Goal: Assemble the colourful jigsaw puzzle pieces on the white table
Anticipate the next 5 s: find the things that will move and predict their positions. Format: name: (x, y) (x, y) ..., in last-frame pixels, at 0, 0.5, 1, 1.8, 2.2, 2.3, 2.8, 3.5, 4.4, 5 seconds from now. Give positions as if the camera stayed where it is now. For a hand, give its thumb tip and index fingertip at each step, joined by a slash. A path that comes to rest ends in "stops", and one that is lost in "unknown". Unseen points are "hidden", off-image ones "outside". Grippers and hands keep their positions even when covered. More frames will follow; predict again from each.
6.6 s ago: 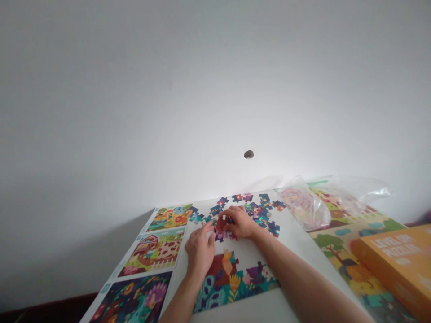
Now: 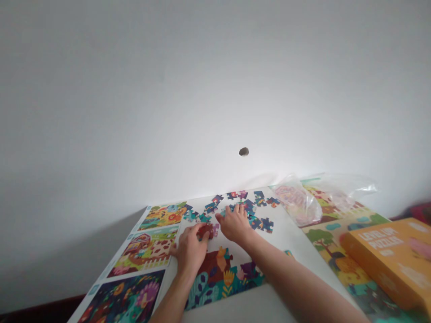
reddish-brown puzzle piece: (204, 231) (204, 231) (206, 231) (205, 231) (204, 232) (204, 231) (204, 231) (202, 228) (221, 235) (222, 235)
left hand: (206, 231)/(206, 224) (205, 231)/(205, 225) (206, 232)/(206, 225) (205, 232)/(207, 225) (205, 232)/(206, 225) (206, 232)/(207, 225) (205, 232)/(206, 225) (199, 232)/(201, 221) (215, 234)/(217, 233) (215, 235)/(219, 231)
right hand: (219, 214)/(231, 207) (231, 222)/(232, 211) (251, 201)/(253, 201) (251, 188)/(253, 195) (252, 202)/(255, 191) (251, 209)/(250, 198) (254, 201)/(252, 196) (251, 195)/(254, 198) (232, 220)/(231, 212) (221, 214)/(213, 208)

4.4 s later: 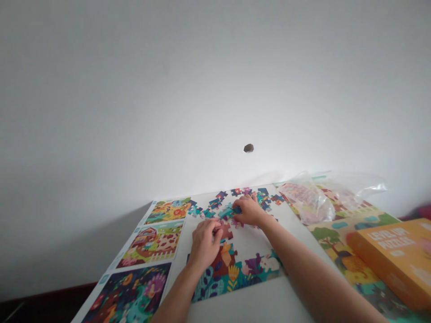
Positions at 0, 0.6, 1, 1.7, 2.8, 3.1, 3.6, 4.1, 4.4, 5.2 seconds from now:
reddish-brown puzzle piece: (225, 231) (226, 231) (220, 225) stops
dark blue puzzle piece: (215, 204) (215, 204) (213, 204) (233, 207) hidden hidden hidden hidden hidden hidden
right hand: (236, 216)/(235, 208) (225, 210)/(217, 203) (217, 210)/(213, 203) (235, 210)/(235, 208) (234, 208)/(241, 199) (242, 210)/(240, 204) (253, 214)/(257, 205) (265, 197)/(266, 197) (262, 219)/(265, 209) (264, 208)/(259, 208)

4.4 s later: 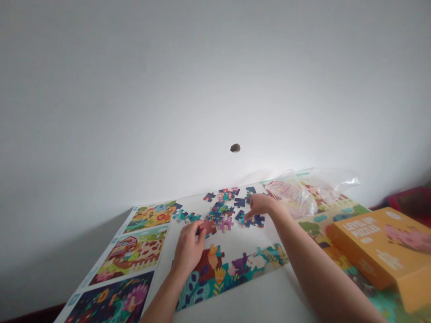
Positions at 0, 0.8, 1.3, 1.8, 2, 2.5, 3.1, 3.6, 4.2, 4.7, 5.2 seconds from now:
reddish-brown puzzle piece: (208, 227) (208, 227) (208, 228) (209, 227) (209, 227) (208, 227) (208, 232) stops
right hand: (249, 219)/(252, 208) (251, 207)/(247, 207) (246, 218)/(242, 216) (247, 220)/(245, 218) (247, 222)/(244, 218) (248, 219)/(244, 218) (239, 215)/(239, 202) (220, 219)/(215, 206) (230, 207)/(230, 207) (227, 209)/(225, 202) (231, 207)/(230, 204)

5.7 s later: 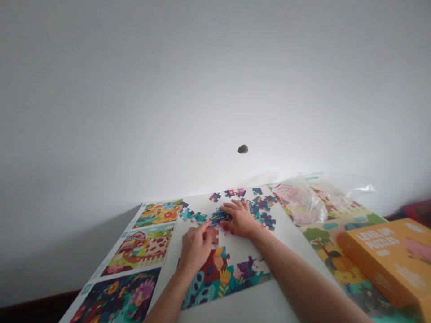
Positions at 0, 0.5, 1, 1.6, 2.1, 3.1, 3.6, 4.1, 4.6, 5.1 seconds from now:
teal patterned puzzle piece: hidden (227, 215) (224, 217) (228, 213) (221, 222) hidden hidden hidden hidden hidden
right hand: (224, 221)/(222, 205) (223, 223)/(224, 211) (222, 225)/(218, 212) (224, 219)/(224, 207) (220, 232)/(218, 217) (252, 203)/(250, 197) (253, 202)/(246, 194) (230, 216)/(230, 212) (232, 210)/(234, 200) (229, 213)/(232, 206)

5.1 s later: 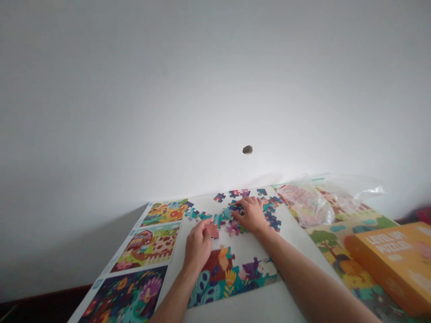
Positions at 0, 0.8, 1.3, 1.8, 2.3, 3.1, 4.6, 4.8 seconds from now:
reddish-brown puzzle piece: (212, 231) (203, 219) (203, 220) (207, 220) (207, 220) (205, 219) (225, 218) (227, 215)
purple-pink puzzle piece: hidden (213, 229) (213, 229) (217, 228) (219, 230) (226, 217) hidden hidden
left hand: (206, 230)/(212, 221) (199, 224)/(197, 216) (199, 225)/(198, 217) (204, 224)/(203, 223) (204, 224)/(202, 223) (203, 224)/(201, 221) (198, 231)/(195, 216) (197, 237)/(195, 215)
right hand: (234, 213)/(236, 206) (224, 230)/(225, 226) (232, 216)/(235, 209) (224, 233)/(218, 220) (227, 233)/(217, 221) (228, 216)/(230, 221) (229, 217)/(228, 217) (232, 212)/(229, 211)

